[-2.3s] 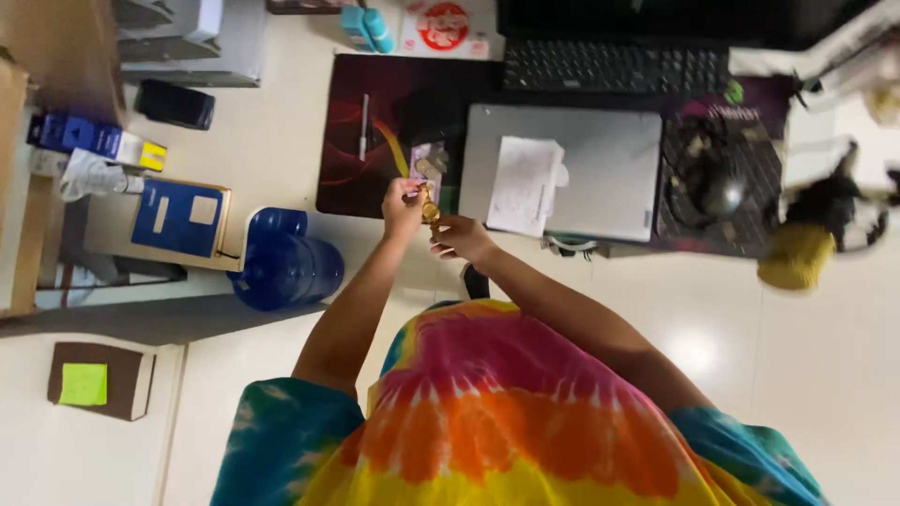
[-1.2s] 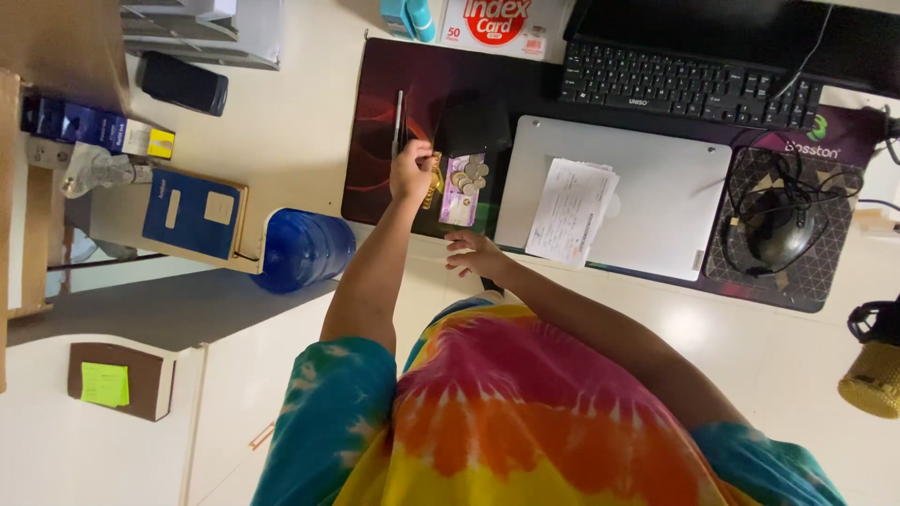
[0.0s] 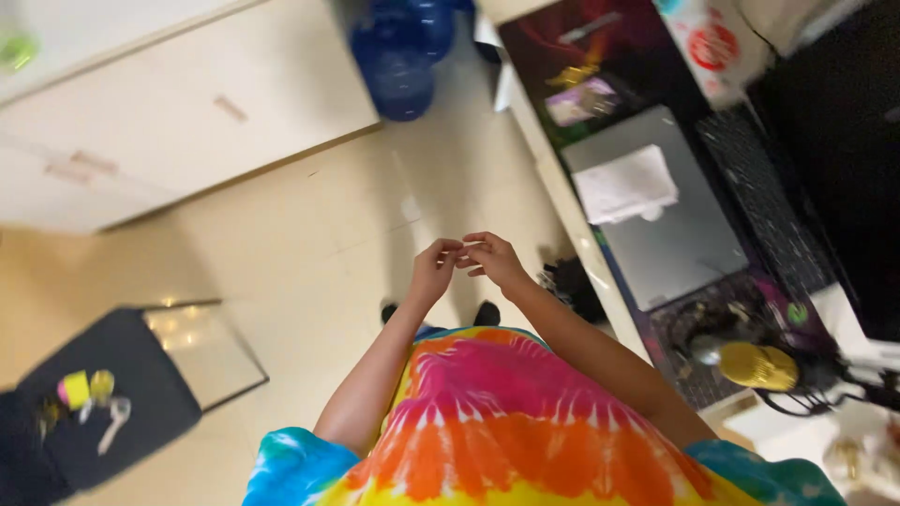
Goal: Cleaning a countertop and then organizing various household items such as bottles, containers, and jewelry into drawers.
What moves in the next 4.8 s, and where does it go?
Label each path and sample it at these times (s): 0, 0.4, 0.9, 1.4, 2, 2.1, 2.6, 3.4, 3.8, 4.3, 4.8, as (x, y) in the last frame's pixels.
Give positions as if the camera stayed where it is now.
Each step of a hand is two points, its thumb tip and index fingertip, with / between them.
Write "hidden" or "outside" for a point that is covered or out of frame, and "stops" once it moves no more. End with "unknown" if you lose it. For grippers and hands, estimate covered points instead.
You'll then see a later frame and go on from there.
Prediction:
bunch of black and yellow pliers: (51, 413) (51, 413) (51, 413) (51, 413) (51, 413) (51, 413) (44, 425) (46, 429) (45, 427) (60, 426) outside
bunch of keys: hidden hidden hidden hidden hidden hidden hidden (38, 454) (52, 454) (57, 454) hidden
left hand: (452, 251)/(458, 245) (308, 336)/(308, 330) (183, 420)/(183, 413) (101, 410)/(102, 408) (48, 433)/(57, 431) (48, 435)/(57, 432) (36, 442)/(39, 440) (22, 457)/(33, 453) (39, 455)/(53, 451) (43, 453)/(54, 452) (8, 462)/(8, 473)
right hand: (470, 248)/(464, 239) (318, 330)/(311, 322) (175, 405)/(170, 406) (102, 362)/(103, 367) (67, 385)/(73, 385) (64, 389)/(70, 391) (37, 420)/(39, 415) (42, 426)/(32, 423) (51, 425)/(20, 445) (63, 418)/(52, 425) outside

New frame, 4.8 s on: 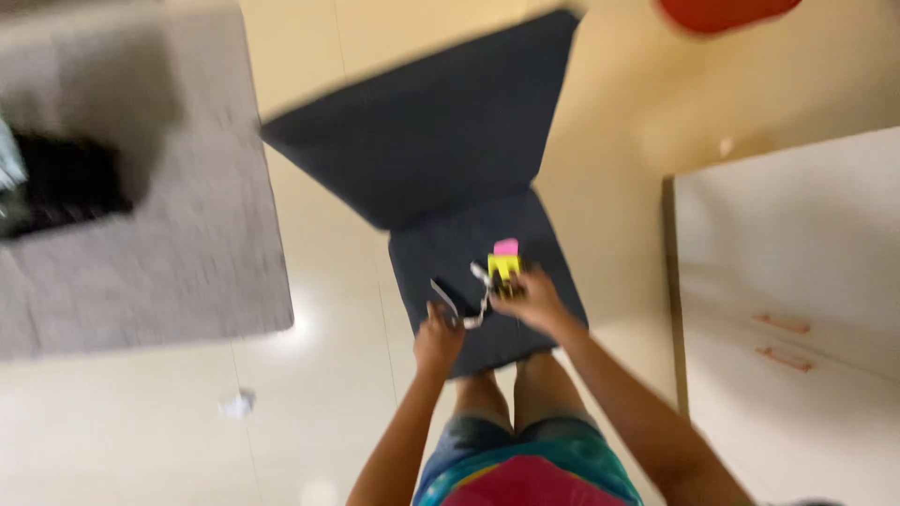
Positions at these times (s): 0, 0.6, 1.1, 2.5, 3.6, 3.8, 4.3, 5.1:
bunch of black and yellow pliers: (506, 285) (691, 467) outside outside outside outside outside outside
left hand: (458, 322)/(444, 306) (669, 473)/(657, 457) outside outside outside outside outside outside
right hand: (491, 305)/(500, 285) (683, 453)/(669, 453) outside outside outside outside outside outside

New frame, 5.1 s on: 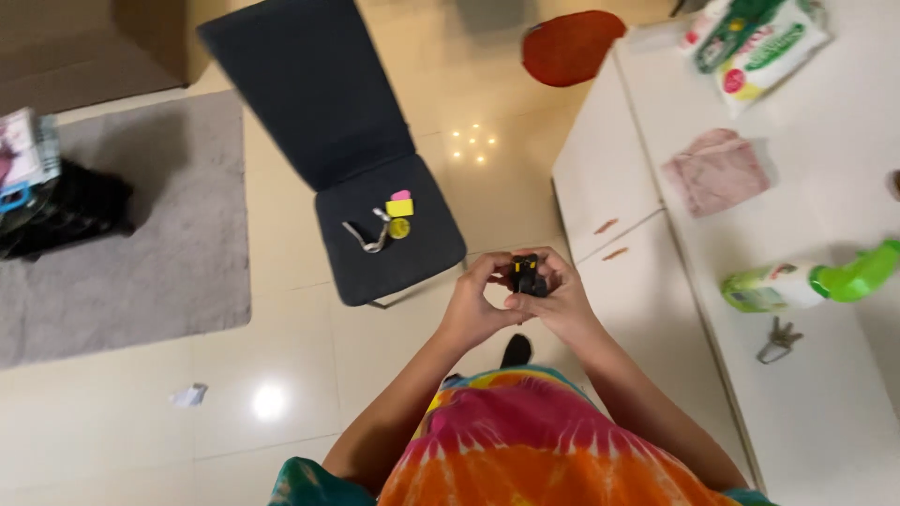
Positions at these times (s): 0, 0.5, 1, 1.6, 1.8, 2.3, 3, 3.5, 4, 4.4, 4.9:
bunch of black and yellow pliers: (527, 277) (621, 210) (654, 224) (719, 432) outside outside outside outside hidden hidden hidden
left hand: (532, 311)/(515, 262) (614, 269)/(623, 205) (613, 271)/(658, 229) (679, 399)/(758, 454) (783, 472)/outside outside outside (756, 448)/(765, 432) (543, 312)/(546, 299) (437, 274)/(431, 267) (395, 238)/(392, 237)
right hand: (509, 298)/(518, 256) (588, 246)/(611, 200) (635, 251)/(674, 240) (720, 445)/(703, 396) outside/(789, 465) outside outside (783, 420)/(793, 410) (559, 294)/(561, 283) (460, 249)/(457, 242) (417, 213)/(413, 209)

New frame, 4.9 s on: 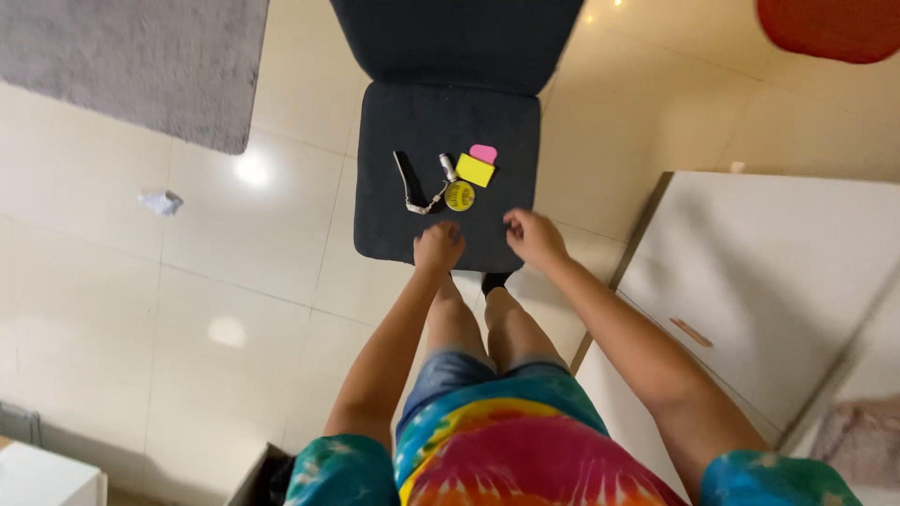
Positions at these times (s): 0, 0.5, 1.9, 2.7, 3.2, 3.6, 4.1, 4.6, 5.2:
white wristwatch: (423, 207) (423, 207) (423, 207) (414, 189) (416, 192) (486, 223) (545, 418) outside outside
round yellow tin: (460, 195) (460, 195) (458, 186) (428, 217) (410, 224) (451, 252) (500, 399) outside outside
yellow sticky note pad: (474, 170) (471, 154) (502, 181) (488, 184) (510, 197) (523, 310) (528, 482) outside outside
pink fine-tooth comb: (482, 153) (482, 153) (482, 153) (475, 146) (495, 169) (521, 268) (549, 464) outside outside
left hand: (460, 238)/(456, 229) (457, 151)/(438, 149) (459, 200)/(448, 179) (424, 192)/(417, 188) (421, 195)/(421, 190) (483, 228)/(471, 231) (551, 429)/(545, 412) outside outside
right hand: (506, 236)/(504, 224) (472, 159)/(486, 120) (510, 170)/(514, 167) (467, 158)/(484, 123) (490, 172)/(506, 173) (520, 277)/(517, 272) (559, 481)/(544, 473) outside outside

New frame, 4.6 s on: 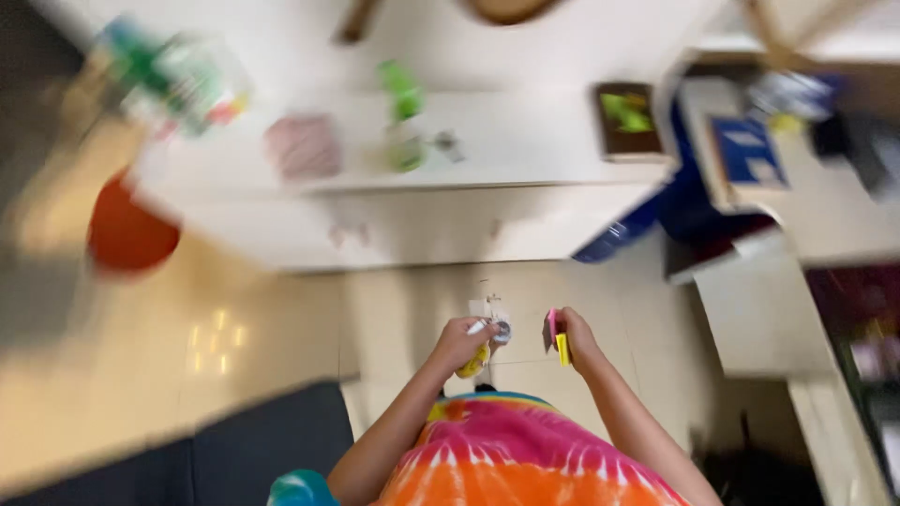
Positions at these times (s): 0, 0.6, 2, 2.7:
white wristwatch: (498, 327) (623, 430) (810, 446) (847, 472)
round yellow tin: (474, 361) (591, 435) (815, 457) (857, 487)
yellow sticky note pad: (562, 347) outside outside outside
pink fine-tooth comb: (550, 327) (654, 500) hidden hidden
left hand: (497, 327)/(498, 328) (639, 433)/(633, 430) (851, 455)/(834, 446) (886, 487)/(883, 476)
right hand: (561, 313)/(552, 329) (671, 471)/(663, 493) outside outside

